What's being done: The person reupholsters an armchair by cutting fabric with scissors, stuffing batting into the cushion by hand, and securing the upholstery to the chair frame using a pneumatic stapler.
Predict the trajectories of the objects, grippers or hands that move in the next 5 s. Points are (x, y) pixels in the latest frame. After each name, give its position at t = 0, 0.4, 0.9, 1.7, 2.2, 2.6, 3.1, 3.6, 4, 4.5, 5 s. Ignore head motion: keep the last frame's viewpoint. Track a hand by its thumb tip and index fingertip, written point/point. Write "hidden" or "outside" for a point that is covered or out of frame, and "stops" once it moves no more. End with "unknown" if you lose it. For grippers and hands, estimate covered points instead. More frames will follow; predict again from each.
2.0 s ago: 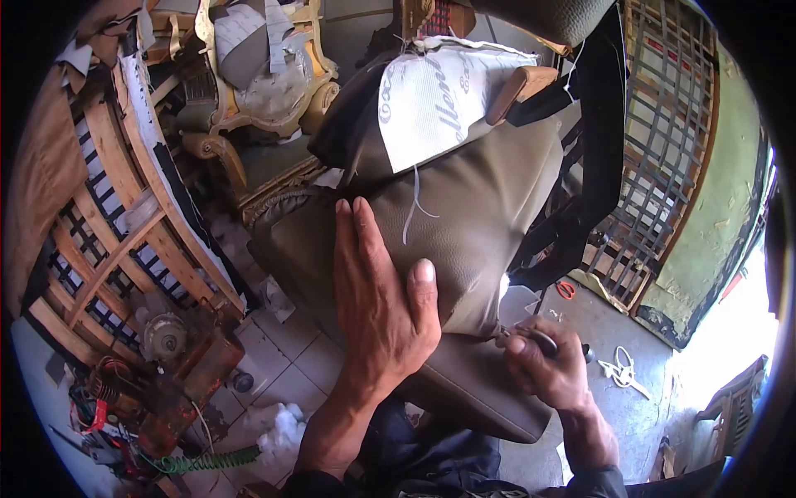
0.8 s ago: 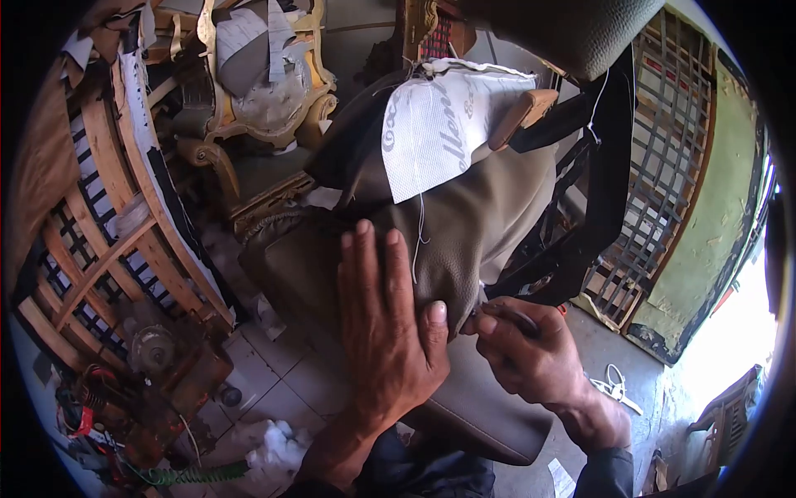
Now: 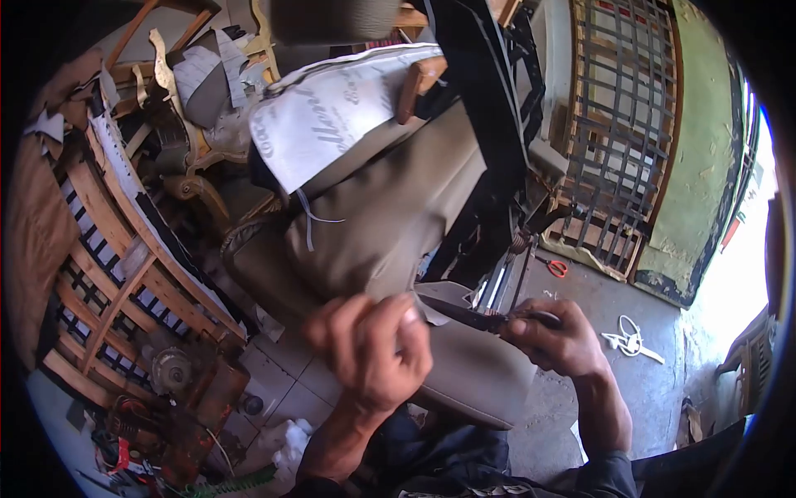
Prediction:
black-handled scissors: (488, 321) (459, 309) (473, 295) (417, 265) (429, 260) (404, 243) (440, 269) (402, 246) (444, 271) (397, 241) (412, 277)
brown leather armchair cushion cover: (373, 230) (389, 225) (377, 216) (365, 212) (366, 216) (356, 222) (371, 214) (356, 214) (364, 214) (347, 205) (360, 219)
left hand: (408, 295)/(378, 279) (393, 287)/(392, 283) (394, 287)/(390, 285) (354, 282)/(334, 264) (349, 258)/(288, 208) (349, 252)/(295, 207) (331, 244)/(293, 207) (349, 253)/(296, 207) (335, 246)/(287, 210) (336, 251)/(285, 211) (334, 254)/(290, 213)
right hand: (512, 319)/(504, 327) (483, 318)/(470, 313) (493, 302)/(483, 308) (399, 269)/(404, 290) (421, 263)/(418, 277) (386, 247)/(391, 265) (444, 266)/(440, 282) (385, 251)/(387, 268) (432, 272)/(430, 292) (374, 246)/(382, 267) (395, 285)/(401, 300)

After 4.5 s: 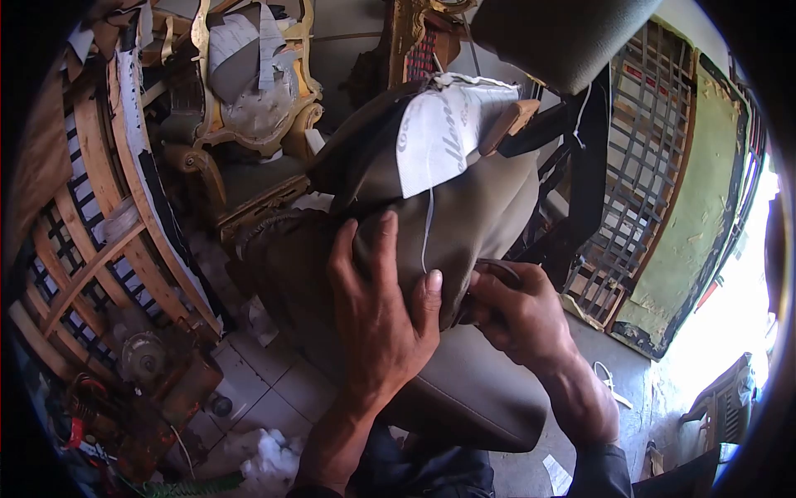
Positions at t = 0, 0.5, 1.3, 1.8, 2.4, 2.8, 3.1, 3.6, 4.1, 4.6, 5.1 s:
black-handled scissors: (490, 270) (493, 305) (491, 326) (472, 330) (487, 333) (497, 335) (497, 337) (496, 341) (496, 344) (496, 340) (496, 335)
brown leather armchair cushion cover: (448, 224) (460, 242) (412, 259) (400, 261) (425, 262) (424, 265) (420, 263) (412, 272) (416, 262) (404, 261) (409, 247)
left hand: (425, 269)/(377, 214) (423, 272)/(379, 217) (443, 337)/(429, 306) (435, 334)/(429, 296) (384, 265)/(363, 222) (390, 283)/(369, 237) (394, 280)/(368, 228) (391, 280)/(371, 234) (369, 277)/(361, 232) (370, 287)/(348, 243) (412, 323)/(410, 289)
right hand: (470, 271)/(464, 292) (479, 312)/(474, 326) (481, 334)/(485, 339) (462, 336)/(465, 330) (468, 349)/(469, 339) (488, 349)/(477, 354) (479, 366)/(470, 355) (446, 374)/(454, 367) (481, 349)/(482, 352) (471, 363)/(456, 344) (458, 358)/(465, 351)

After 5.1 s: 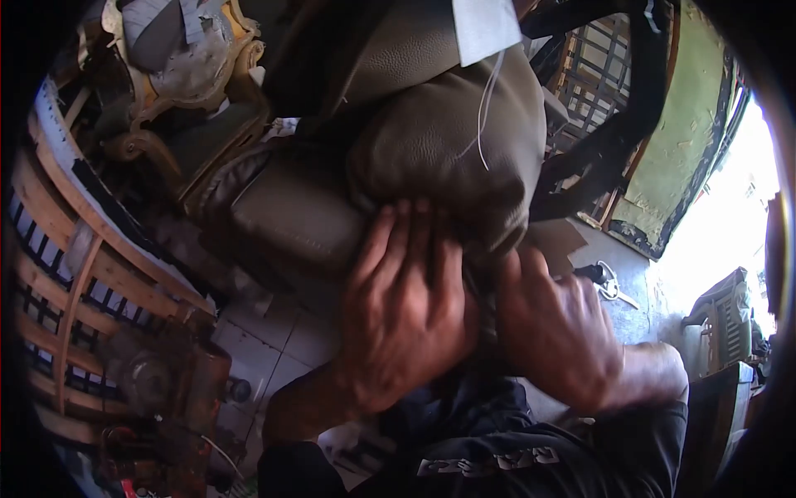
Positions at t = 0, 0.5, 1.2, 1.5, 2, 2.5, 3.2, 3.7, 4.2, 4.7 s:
black-handled scissors: (558, 259) (557, 253) (499, 311) (486, 317) (550, 289) (590, 334) hidden hidden hidden hidden
brown leather armchair cushion cover: (448, 156) (483, 173) (472, 151) (476, 159) (503, 175) (508, 171) (510, 163) (520, 133) (425, 125) (390, 158)
left hand: (458, 262)/(443, 215) (411, 303)/(420, 263) (465, 278)/(449, 245) (469, 311)/(458, 260) (447, 311)/(462, 272) (337, 170)/(334, 133) (448, 161)/(392, 114) (529, 235)/(528, 152) (423, 208)/(372, 153) (398, 273)/(382, 234)
right hand: (515, 293)/(521, 282) (540, 283)/(545, 299) (526, 314)/(529, 298) (517, 318)/(528, 306) (566, 296)/(551, 283) (589, 347)/(588, 346) (524, 259)/(533, 239) (595, 225)/(597, 211) (510, 245)/(479, 129) (491, 206)/(475, 123)

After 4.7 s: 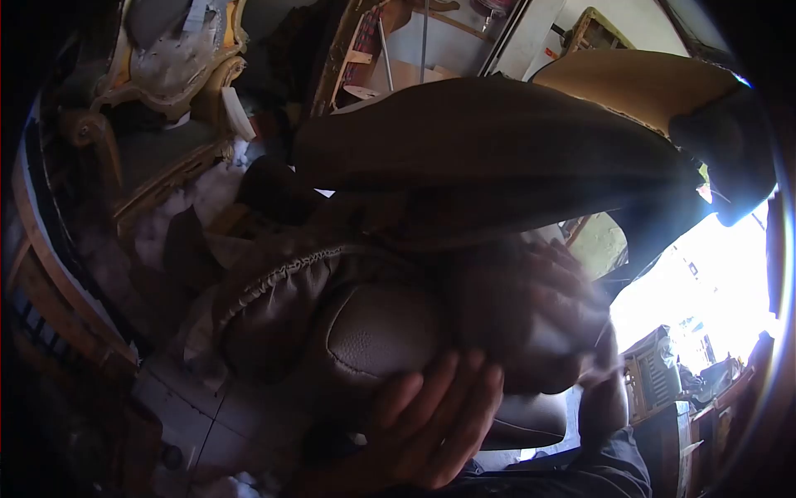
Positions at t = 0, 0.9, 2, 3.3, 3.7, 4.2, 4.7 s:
large wad of white batting: hidden hidden hidden (591, 437) (618, 364) (575, 341) (579, 344)
brown leather armchair cushion cover: (504, 305) (521, 293) (512, 297) (518, 286) (518, 286) (500, 271) (490, 276)
left hand: (485, 401)/(484, 372) (541, 383)/(559, 331) (571, 349)/(579, 320) outside outside/(410, 489) (555, 360)/(556, 371) (562, 371)/(564, 369)
right hand: (590, 359)/(553, 274) (585, 325)/(556, 321) (567, 349)/(535, 316) (592, 425)/(588, 404) (616, 373)/(615, 360) (567, 348)/(584, 326) (578, 370)/(567, 363)

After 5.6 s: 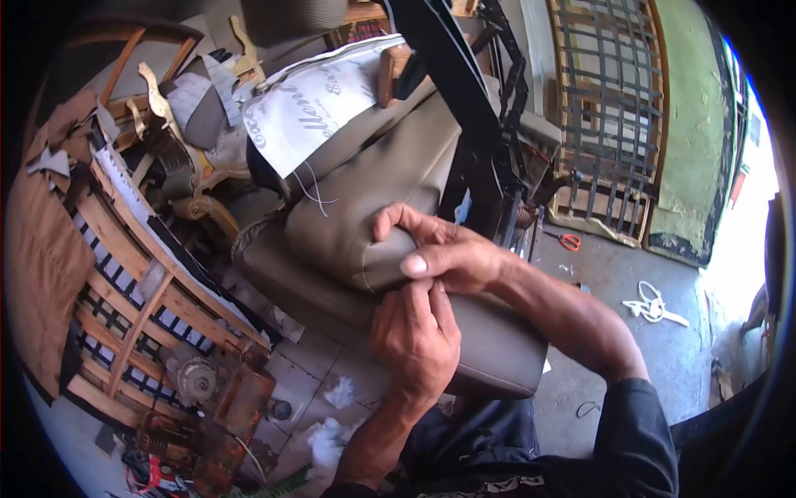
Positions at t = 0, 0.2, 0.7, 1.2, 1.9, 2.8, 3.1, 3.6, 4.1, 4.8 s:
blue pneumatic stapler with green hose: hidden hidden hidden hidden hidden (374, 475) (360, 468) outside (411, 455) outside
brown leather armchair cushion cover: (367, 212) (370, 210) (390, 193) (392, 189) (376, 181) (371, 209) (371, 209) (371, 209) (393, 172) (381, 180)
left hand: (436, 282)/(430, 280) (416, 292)/(406, 289) (402, 248)/(394, 191) (392, 276)/(419, 228) (397, 271)/(423, 244) (391, 473)/(380, 474) (369, 489)/(362, 485) (305, 450)/(309, 447) (431, 257)/(454, 263) (436, 247)/(432, 242)
right hand: (411, 259)/(381, 229) (429, 282)/(410, 240) (449, 266)/(429, 241) (444, 263)/(427, 243) (453, 248)/(454, 240) (444, 447)/(440, 440) (386, 468)/(357, 468) outside/(379, 497) (422, 485)/(420, 477) outside

